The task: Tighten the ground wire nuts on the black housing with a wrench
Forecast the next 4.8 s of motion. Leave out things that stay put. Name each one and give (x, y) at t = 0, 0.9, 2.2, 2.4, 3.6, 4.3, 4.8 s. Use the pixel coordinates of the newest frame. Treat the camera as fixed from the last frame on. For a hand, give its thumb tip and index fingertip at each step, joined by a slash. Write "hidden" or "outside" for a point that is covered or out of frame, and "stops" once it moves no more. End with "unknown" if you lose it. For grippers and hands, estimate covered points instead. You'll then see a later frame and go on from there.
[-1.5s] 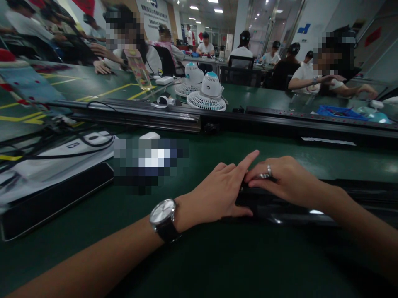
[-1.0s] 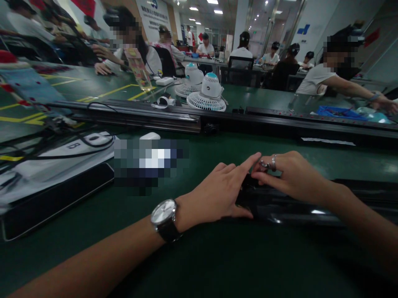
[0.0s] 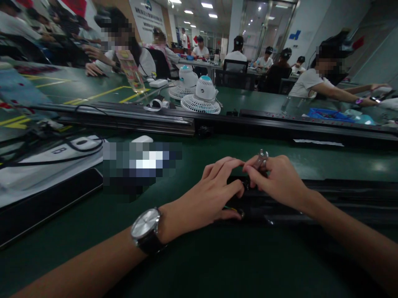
small silver wrench: (258, 166) (260, 158) (266, 160) (268, 161) (254, 178) (252, 178) (250, 189)
left hand: (238, 217)/(239, 198) (231, 210)/(233, 202) (245, 221)/(243, 218) (240, 217)/(240, 216) (216, 187)/(223, 176) stops
right hand: (246, 169)/(243, 175) (253, 159)/(248, 165) (256, 163)/(255, 169) (255, 166)/(254, 172) (243, 183)/(241, 186) (244, 182)/(241, 186) (242, 194)/(236, 196)

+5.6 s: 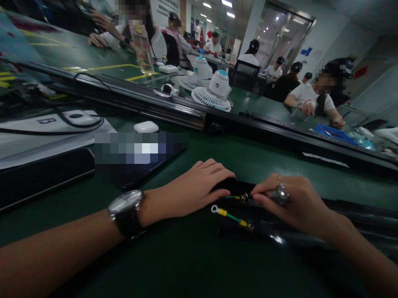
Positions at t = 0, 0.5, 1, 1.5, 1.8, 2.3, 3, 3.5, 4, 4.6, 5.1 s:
small silver wrench: (268, 195) (266, 196) (275, 195) (270, 185) (273, 182) (267, 190) (270, 187) (267, 196) (271, 189) (273, 198) (269, 191)
right hand: (258, 196)/(253, 199) (259, 200)/(253, 200) (270, 197)/(254, 201) (261, 191)/(258, 196) (262, 188)/(259, 190) (257, 194)/(254, 196) (263, 193)/(258, 195) (263, 203)/(253, 202) (263, 195)/(257, 197) (267, 204)/(257, 203) (262, 196)/(256, 197)

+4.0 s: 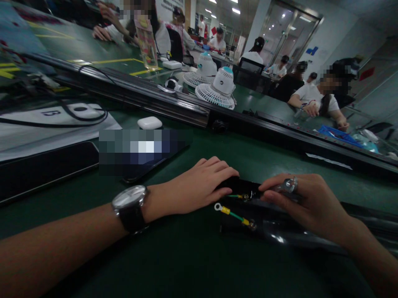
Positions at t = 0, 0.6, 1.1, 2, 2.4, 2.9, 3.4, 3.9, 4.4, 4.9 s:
small silver wrench: (275, 189) (277, 198) (273, 191) (274, 188) (272, 190) (277, 191) (270, 196) (278, 190) (271, 185) (269, 186)
right hand: (267, 194)/(260, 196) (271, 203)/(261, 202) (266, 196)/(259, 197) (267, 192)/(262, 195) (263, 193)/(257, 195) (269, 194)/(263, 198) (263, 200)/(256, 203) (275, 192)/(268, 198) (263, 189)/(256, 193) (259, 187)/(254, 194)

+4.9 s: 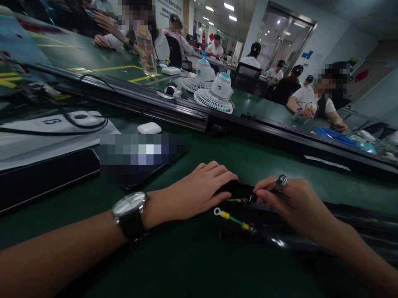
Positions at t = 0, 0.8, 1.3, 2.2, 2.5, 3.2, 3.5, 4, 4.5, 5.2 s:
small silver wrench: (269, 190) (264, 193) (271, 192) (271, 201) (275, 191) (275, 195) (273, 191) (265, 197) (275, 191) (265, 199)
right hand: (259, 191)/(254, 197) (256, 194)/(251, 201) (263, 196)/(256, 199) (264, 205)/(254, 208) (263, 195)/(259, 199) (266, 200)/(258, 202) (262, 196)/(256, 202) (259, 200)/(252, 205) (264, 195)/(259, 200) (259, 203)/(252, 207)

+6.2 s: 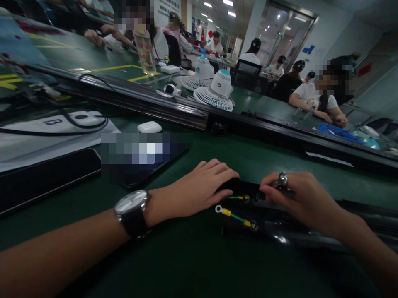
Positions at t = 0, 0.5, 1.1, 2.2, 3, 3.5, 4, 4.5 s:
small silver wrench: (273, 185) (269, 190) (275, 187) (275, 191) (279, 186) (270, 194) (283, 190) (276, 190)
right hand: (263, 189)/(261, 195) (259, 194)/(256, 200) (266, 191)/(260, 197) (265, 195)/(260, 198) (268, 190)/(265, 196) (264, 200)/(257, 201) (275, 199)/(268, 197) (266, 194)/(262, 199)

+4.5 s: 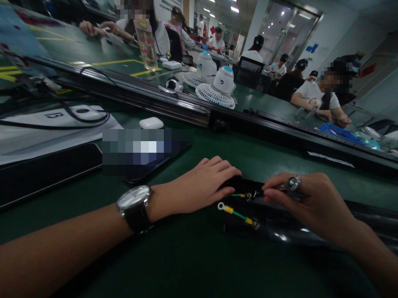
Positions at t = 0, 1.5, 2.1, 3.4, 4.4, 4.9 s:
small silver wrench: (279, 188) (279, 193) (276, 184) (271, 190) (273, 189) (278, 204)
right hand: (268, 192)/(264, 197) (277, 197)/(265, 199) (270, 189)/(264, 193) (265, 194)/(258, 197) (265, 192)/(262, 197) (272, 211)/(258, 210)

